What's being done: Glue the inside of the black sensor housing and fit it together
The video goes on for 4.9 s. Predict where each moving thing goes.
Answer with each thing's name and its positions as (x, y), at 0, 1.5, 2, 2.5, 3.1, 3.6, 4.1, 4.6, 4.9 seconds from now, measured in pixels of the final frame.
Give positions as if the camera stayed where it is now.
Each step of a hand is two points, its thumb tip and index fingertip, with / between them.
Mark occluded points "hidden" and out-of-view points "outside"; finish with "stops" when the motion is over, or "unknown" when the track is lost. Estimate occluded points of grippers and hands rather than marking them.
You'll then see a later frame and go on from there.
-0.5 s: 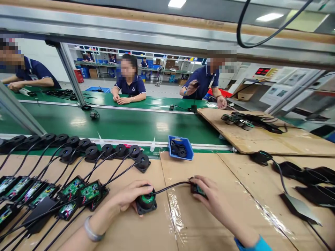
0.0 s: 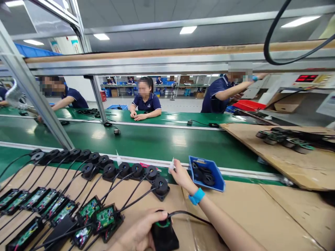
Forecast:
black sensor housing with cable and circuit box: (164, 233) (168, 227) stops
small white glue bottle: (172, 167) (207, 227) (196, 223) (193, 222) (192, 223) (194, 222) (195, 223) stops
left hand: (166, 210)/(169, 220) (170, 237)/(175, 216) (170, 236)/(174, 216) stops
right hand: (167, 166)/(169, 162) (200, 227)/(198, 217) (189, 226)/(189, 219) (186, 224)/(186, 219) (186, 224)/(186, 220) (188, 224)/(188, 221) (188, 225)/(188, 221) (186, 224)/(187, 221) (188, 228)/(189, 222)

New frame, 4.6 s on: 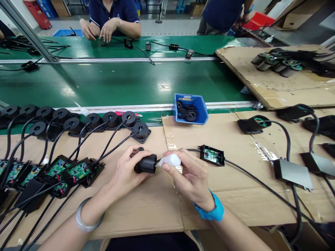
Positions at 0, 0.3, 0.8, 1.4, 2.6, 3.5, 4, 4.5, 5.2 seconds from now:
black sensor housing with cable and circuit box: (146, 164) (146, 164) (147, 164) (156, 174) (150, 164) (147, 162) (148, 164) (148, 164) (153, 165)
small white glue bottle: (171, 161) (171, 163) (174, 165) (177, 171) (192, 127) (152, 110) stops
round black housing cap: hidden hidden hidden hidden hidden hidden (175, 121) (145, 154) (146, 163)
left hand: (149, 169)/(151, 155) (149, 168)/(151, 155) (147, 167)/(152, 156) (166, 191)/(160, 165) (160, 177)/(153, 156) (156, 172)/(148, 150) (139, 155)/(145, 143) (144, 160)/(150, 140) (147, 170)/(149, 157)
right hand: (163, 163)/(164, 160) (164, 166)/(166, 162) (167, 167)/(167, 163) (168, 171)/(169, 163) (184, 129)/(193, 123) (168, 109)/(166, 103) (176, 117)/(175, 118) (151, 171)/(159, 147) (159, 170)/(163, 165)

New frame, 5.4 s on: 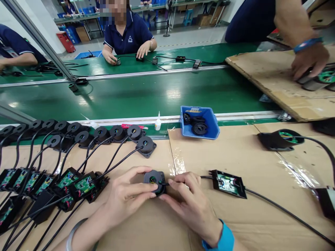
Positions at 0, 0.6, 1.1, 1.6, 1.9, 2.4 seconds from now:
left hand: (151, 191)/(158, 188) (157, 194)/(162, 189) (163, 198)/(161, 193) (148, 203)/(160, 189) (143, 183)/(155, 174) (162, 175)/(169, 182)
right hand: (165, 190)/(169, 185) (166, 189)/(169, 184) (173, 192)/(170, 190) (169, 207)/(157, 198) (163, 204)/(153, 191) (161, 201)/(155, 189)

